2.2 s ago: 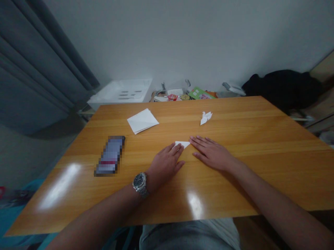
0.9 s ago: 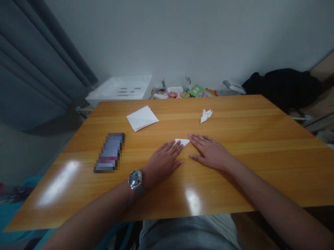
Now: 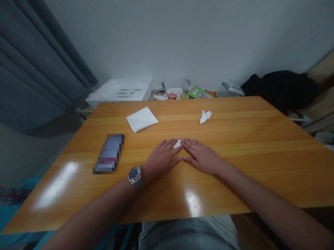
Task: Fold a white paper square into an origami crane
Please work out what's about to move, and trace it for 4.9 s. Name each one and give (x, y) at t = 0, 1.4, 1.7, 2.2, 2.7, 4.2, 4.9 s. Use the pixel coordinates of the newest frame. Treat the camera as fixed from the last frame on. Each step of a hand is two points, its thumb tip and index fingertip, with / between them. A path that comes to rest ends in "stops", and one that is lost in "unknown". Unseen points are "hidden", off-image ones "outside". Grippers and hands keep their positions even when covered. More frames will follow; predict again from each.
left hand: (182, 159)/(183, 147) (178, 152)/(178, 141) (180, 157)/(182, 145) (180, 158)/(183, 144) (182, 158)/(184, 147) (178, 147)/(179, 139) (181, 148)/(179, 147)
right hand: (184, 159)/(180, 143) (188, 160)/(182, 149) (189, 158)/(182, 148) (189, 153)/(183, 144) (188, 147)/(186, 147) (185, 147)/(185, 140) (184, 148)/(183, 148)

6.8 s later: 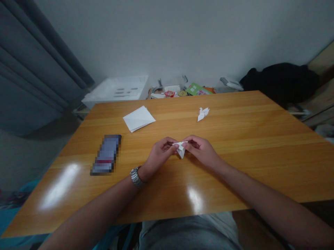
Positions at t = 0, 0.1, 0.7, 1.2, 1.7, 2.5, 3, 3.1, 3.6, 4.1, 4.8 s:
left hand: (179, 146)/(178, 146) (179, 145)/(177, 146) (180, 147)/(177, 148) (179, 147)/(177, 149) (179, 148)/(178, 150) (179, 145)/(178, 149) (179, 146)/(178, 148) (178, 146)/(178, 147) (178, 144)/(177, 147) (178, 145)/(177, 148) (179, 153)/(179, 145)
right hand: (183, 144)/(182, 145) (183, 144)/(182, 145) (182, 147)/(182, 148) (183, 147)/(181, 151) (182, 148)/(180, 151) (181, 150)/(182, 152) (181, 149)/(182, 151) (182, 148)/(181, 151) (183, 146)/(180, 147) (183, 146)/(181, 147) (184, 144)/(183, 144)

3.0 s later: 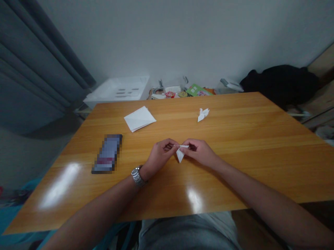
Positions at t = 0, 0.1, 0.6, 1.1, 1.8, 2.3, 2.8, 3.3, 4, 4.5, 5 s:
left hand: (179, 146)/(179, 148) (178, 146)/(178, 147) (178, 144)/(177, 147) (178, 145)/(177, 148) (179, 153)/(179, 145) (180, 153)/(178, 145) (180, 153)/(182, 143) (180, 153)/(181, 143) (178, 147)/(179, 145) (177, 150)/(180, 143) (177, 150)/(180, 143)
right hand: (181, 149)/(182, 151) (182, 148)/(181, 151) (183, 146)/(180, 147) (183, 146)/(181, 147) (185, 144)/(183, 145) (184, 146)/(183, 145) (186, 142)/(184, 140) (185, 144)/(182, 143) (185, 146)/(181, 143) (185, 146)/(181, 144) (188, 148)/(188, 149)

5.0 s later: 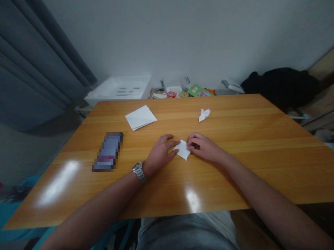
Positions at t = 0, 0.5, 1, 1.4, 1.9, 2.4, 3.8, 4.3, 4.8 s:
partly folded white origami paper: (183, 150) (184, 150) (184, 151) (184, 151) (182, 150) (184, 151) (183, 143) stops
left hand: (177, 149)/(180, 142) (180, 152)/(184, 151) (184, 158)/(185, 151) (183, 156)/(185, 154) (186, 156)/(185, 147) (180, 152)/(182, 147) (178, 142)/(180, 139) (181, 137)/(183, 133) (180, 139)/(176, 138)
right hand: (188, 148)/(188, 149) (188, 150)/(187, 152) (189, 157)/(185, 152) (188, 159)/(186, 154) (187, 153)/(187, 156) (185, 157)/(184, 151) (185, 144)/(185, 143) (185, 144)/(186, 139) (184, 145)/(188, 142)

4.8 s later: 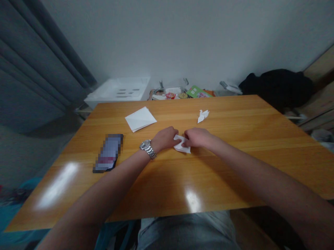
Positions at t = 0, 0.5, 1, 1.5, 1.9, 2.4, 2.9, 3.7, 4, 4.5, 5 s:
partly folded white origami paper: (182, 144) (180, 147) (181, 145) (180, 145) (180, 146) (181, 149) (182, 148) (180, 150) (180, 151) (179, 151) (180, 154)
left hand: (180, 140)/(175, 139) (174, 145)/(175, 142) (179, 142)/(179, 141) (177, 141)/(179, 139) (177, 144)/(179, 140) (180, 143)/(180, 144) (181, 144)/(179, 141) (180, 143)/(178, 144) (180, 143)/(178, 145) (179, 143)/(177, 145) (181, 146)/(179, 148)
right hand: (184, 146)/(187, 143) (184, 149)/(187, 148) (184, 144)/(184, 144) (183, 142)/(182, 141) (185, 144)/(182, 141) (184, 148)/(182, 145) (185, 144)/(184, 147) (185, 145)/(183, 148) (185, 146)/(182, 149) stops

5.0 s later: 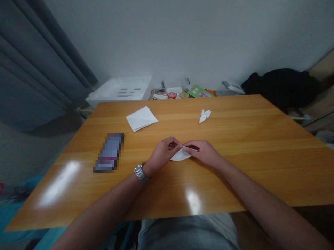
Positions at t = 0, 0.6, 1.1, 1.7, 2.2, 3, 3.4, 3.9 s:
partly folded white origami paper: (181, 154) (185, 145) (185, 153) (186, 151) stops
left hand: (182, 146)/(180, 148) (181, 146)/(181, 138) (179, 146)/(182, 144) (177, 140)/(178, 138) (175, 140)/(178, 139) (179, 140)/(178, 138) (178, 141)/(178, 139) (180, 142)/(180, 141)
right hand: (184, 149)/(181, 150) (189, 141)/(186, 144) (185, 147)/(184, 148) (187, 145)/(186, 148) stops

